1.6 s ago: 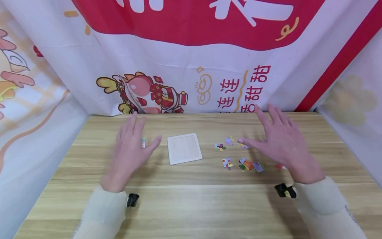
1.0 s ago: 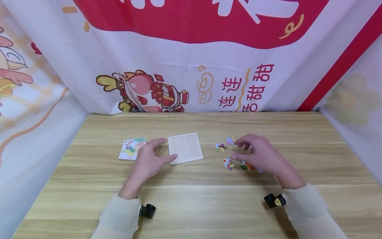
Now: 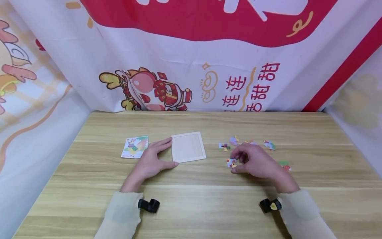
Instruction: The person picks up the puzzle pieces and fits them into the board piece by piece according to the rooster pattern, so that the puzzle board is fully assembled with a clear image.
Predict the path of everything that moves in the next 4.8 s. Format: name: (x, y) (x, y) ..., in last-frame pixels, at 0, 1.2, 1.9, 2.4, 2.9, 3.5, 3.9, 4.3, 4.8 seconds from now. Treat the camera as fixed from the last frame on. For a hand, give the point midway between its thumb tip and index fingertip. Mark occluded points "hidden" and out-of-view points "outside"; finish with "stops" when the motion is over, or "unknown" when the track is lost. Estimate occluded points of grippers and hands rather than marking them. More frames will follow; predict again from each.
rooster head corner puzzle piece: (232, 163) (226, 161) (202, 148) (191, 142) (179, 140) stops
right hand: (227, 164) (223, 161) (199, 146) (187, 140) (178, 139) stops

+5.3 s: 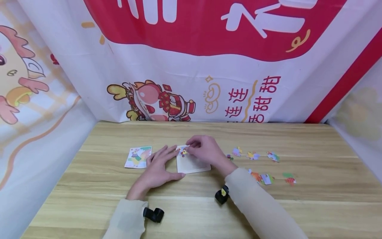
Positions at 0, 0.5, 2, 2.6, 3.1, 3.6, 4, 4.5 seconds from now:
right hand: (184, 146) (213, 146) (253, 148) (268, 150) (268, 162) (272, 157) stops

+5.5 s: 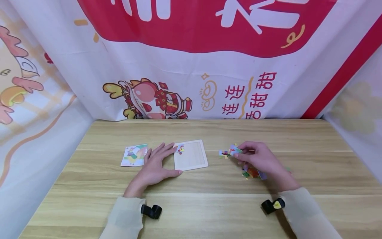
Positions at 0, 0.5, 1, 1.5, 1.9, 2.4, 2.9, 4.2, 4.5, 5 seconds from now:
blue and teal edge puzzle piece: (235, 152) (221, 153) (210, 152) (198, 147) (189, 147) stops
right hand: (232, 153) (217, 155) (206, 155) (195, 147) (188, 143) (185, 143) (186, 144) (188, 144) (195, 144) (205, 144)

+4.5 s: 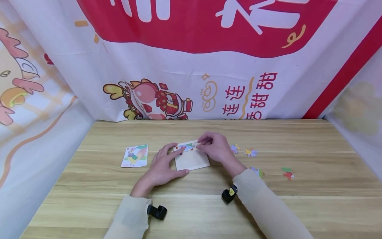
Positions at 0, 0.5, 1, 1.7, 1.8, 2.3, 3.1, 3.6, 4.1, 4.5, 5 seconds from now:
green and red corner puzzle piece: (288, 173) (288, 173) (288, 173) (288, 173) (288, 173) (288, 173) (287, 173) (287, 171) (287, 171) (281, 168) (272, 161)
right hand: (195, 144) (205, 145) (210, 147) (229, 145) (233, 144) (256, 147) (284, 165) (284, 169) (283, 170) (278, 164) (270, 157)

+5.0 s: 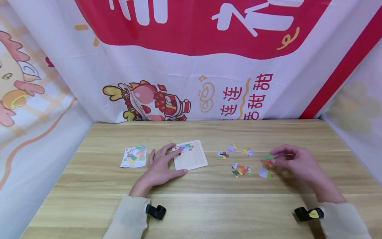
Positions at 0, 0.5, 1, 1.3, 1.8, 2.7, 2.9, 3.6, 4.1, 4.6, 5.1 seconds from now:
green and red corner puzzle piece: (269, 161) (251, 153) (225, 144) (213, 144) (201, 147) (194, 146) stops
right hand: (267, 157) (250, 149) (224, 142) (212, 142) (200, 143) (193, 143) (193, 143) (192, 144) (192, 144) (193, 144) (195, 141)

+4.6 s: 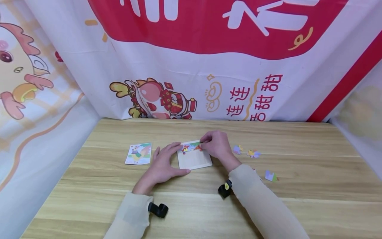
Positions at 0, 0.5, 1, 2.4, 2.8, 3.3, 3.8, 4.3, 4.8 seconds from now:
blue, maroon and yellow edge puzzle piece: (228, 156) (228, 156) (228, 156) (228, 156) (228, 156) (228, 155) (227, 157) (223, 156) (204, 155)
right hand: (197, 143) (200, 141) (220, 147) (232, 172) (228, 168) (224, 155) (224, 157) (222, 154) (203, 151)

